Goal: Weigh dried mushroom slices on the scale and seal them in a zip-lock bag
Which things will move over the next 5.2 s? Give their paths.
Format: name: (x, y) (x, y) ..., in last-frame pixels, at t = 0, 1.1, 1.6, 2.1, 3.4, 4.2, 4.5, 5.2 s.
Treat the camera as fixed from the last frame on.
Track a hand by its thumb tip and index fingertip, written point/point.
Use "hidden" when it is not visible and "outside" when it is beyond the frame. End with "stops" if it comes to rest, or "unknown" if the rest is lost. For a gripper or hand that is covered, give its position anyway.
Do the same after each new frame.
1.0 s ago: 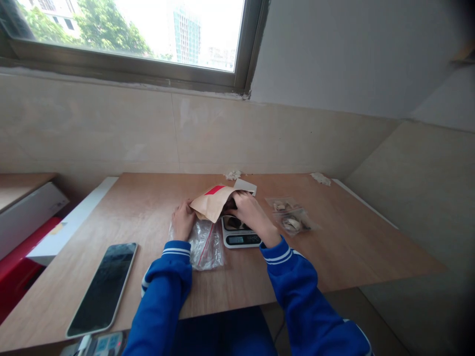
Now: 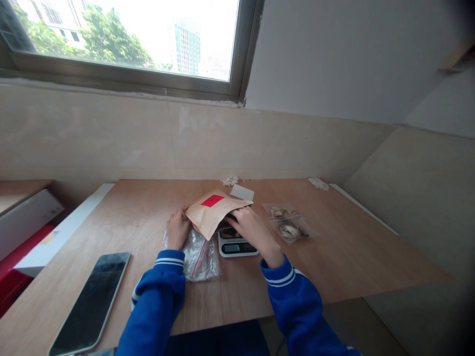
brown paper pouch: (212, 212) (204, 195) (205, 194) (200, 185) stops
clear zip-lock bag with red seal: (200, 255) (200, 255) (200, 255) (200, 255) (200, 255) (193, 240) (195, 241) (208, 237)
left hand: (190, 216)/(189, 208) (185, 215)/(185, 211) (187, 215)/(183, 208) (182, 209)/(181, 206) (183, 214)/(187, 212) (206, 245)/(200, 252) (205, 244)/(202, 252) (210, 244)/(206, 254)
right hand: (227, 219)/(222, 215) (253, 218)/(250, 220) (264, 217)/(259, 217) (223, 204)/(221, 205) (255, 204)/(251, 206) (211, 281)/(203, 286) (216, 269)/(210, 268) (213, 245)/(212, 251)

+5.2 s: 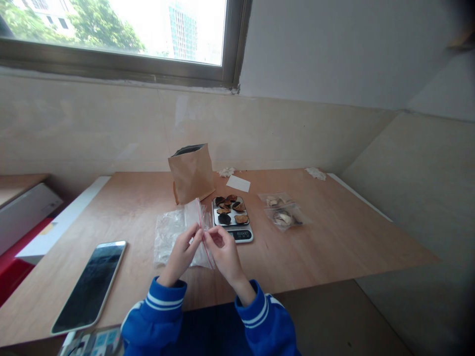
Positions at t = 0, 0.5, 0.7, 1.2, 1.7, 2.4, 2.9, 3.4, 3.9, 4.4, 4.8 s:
clear zip-lock bag with red seal: (197, 223) (186, 219) (188, 219) (211, 209) (207, 209) (202, 209) (201, 211) (202, 211) (202, 211) (201, 216) (196, 211)
bunch of dried mushroom slices: (231, 211) (231, 211) (231, 211) (231, 211) (231, 211) (228, 207) (226, 211) (227, 214) (225, 200) (200, 201) (191, 212)
left hand: (202, 231)/(198, 241) (190, 229)/(190, 242) (196, 231)/(188, 245) (192, 209)/(190, 223) (201, 203)/(199, 217) (199, 204)/(197, 220) (194, 205)/(193, 222) (194, 206)/(193, 223) (195, 207)/(194, 223) (193, 206)/(193, 223) (184, 206)/(185, 222)
right hand: (204, 232)/(204, 238) (194, 235)/(191, 238) (196, 234)/(191, 238) (232, 209)/(232, 212) (242, 223)/(236, 222) (228, 204)/(223, 200) (221, 218)/(218, 211) (222, 218)/(222, 214) (219, 196)/(221, 198) (196, 188)/(195, 185) (215, 202)/(208, 197)

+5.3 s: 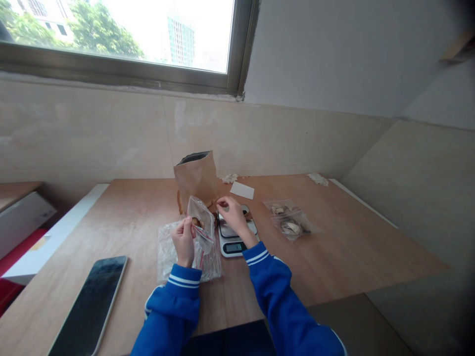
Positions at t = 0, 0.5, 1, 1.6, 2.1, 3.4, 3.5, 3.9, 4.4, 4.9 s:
clear zip-lock bag with red seal: (201, 222) (200, 222) (201, 222) (202, 223) (201, 223) (234, 234) stops
bunch of dried mushroom slices: (197, 223) (196, 224) (197, 224) (198, 225) (199, 224) (235, 239) stops
left hand: (190, 218)/(191, 235) (188, 218)/(190, 235) (189, 218)/(190, 235) (189, 218)/(190, 235) (190, 218)/(191, 235) (214, 220)/(214, 224) (215, 217)/(215, 221) (211, 218)/(213, 220) (211, 219)/(212, 223) (215, 222)/(212, 225)
right hand: (219, 205)/(216, 205) (214, 223)/(210, 216) (215, 204)/(213, 202) (240, 214)/(236, 207) (208, 210)/(207, 198) (253, 218)/(245, 220) (251, 214)/(247, 216) (253, 213)/(245, 216) (253, 214)/(248, 220) (249, 217)/(248, 220)

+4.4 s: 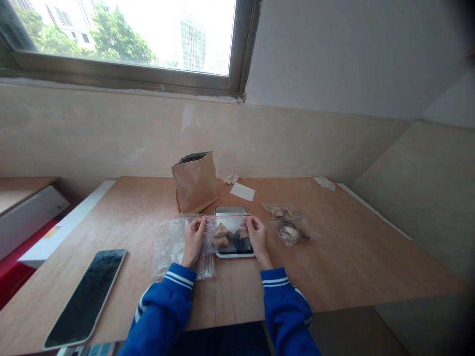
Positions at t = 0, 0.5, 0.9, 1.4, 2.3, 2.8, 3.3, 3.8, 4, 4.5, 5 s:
clear zip-lock bag with red seal: (226, 233) (227, 234) (227, 235) (228, 236) (229, 237) (230, 240) (231, 244) (231, 242) (230, 243) (234, 242) (279, 239)
bunch of dried mushroom slices: (229, 237) (229, 238) (230, 238) (229, 238) (230, 239) (232, 243) (232, 247) (232, 246) (231, 245) (234, 247) (282, 243)
left hand: (207, 218)/(208, 223) (210, 221)/(208, 224) (213, 222)/(212, 223) (213, 222)/(212, 222) (220, 226)/(219, 225) (223, 229)/(222, 229) (230, 234)/(230, 235) (229, 231)/(227, 231) (225, 230)/(225, 230) (213, 224)/(217, 230) (190, 214)/(195, 205)
right hand: (248, 216)/(245, 221) (244, 218)/(244, 221) (243, 219)/(242, 222) (241, 220)/(240, 223) (236, 224)/(236, 223) (238, 229)/(237, 231) (233, 233)/(232, 237) (234, 229)/(233, 233) (235, 229)/(232, 234) (255, 222)/(240, 233) (303, 217)/(292, 230)

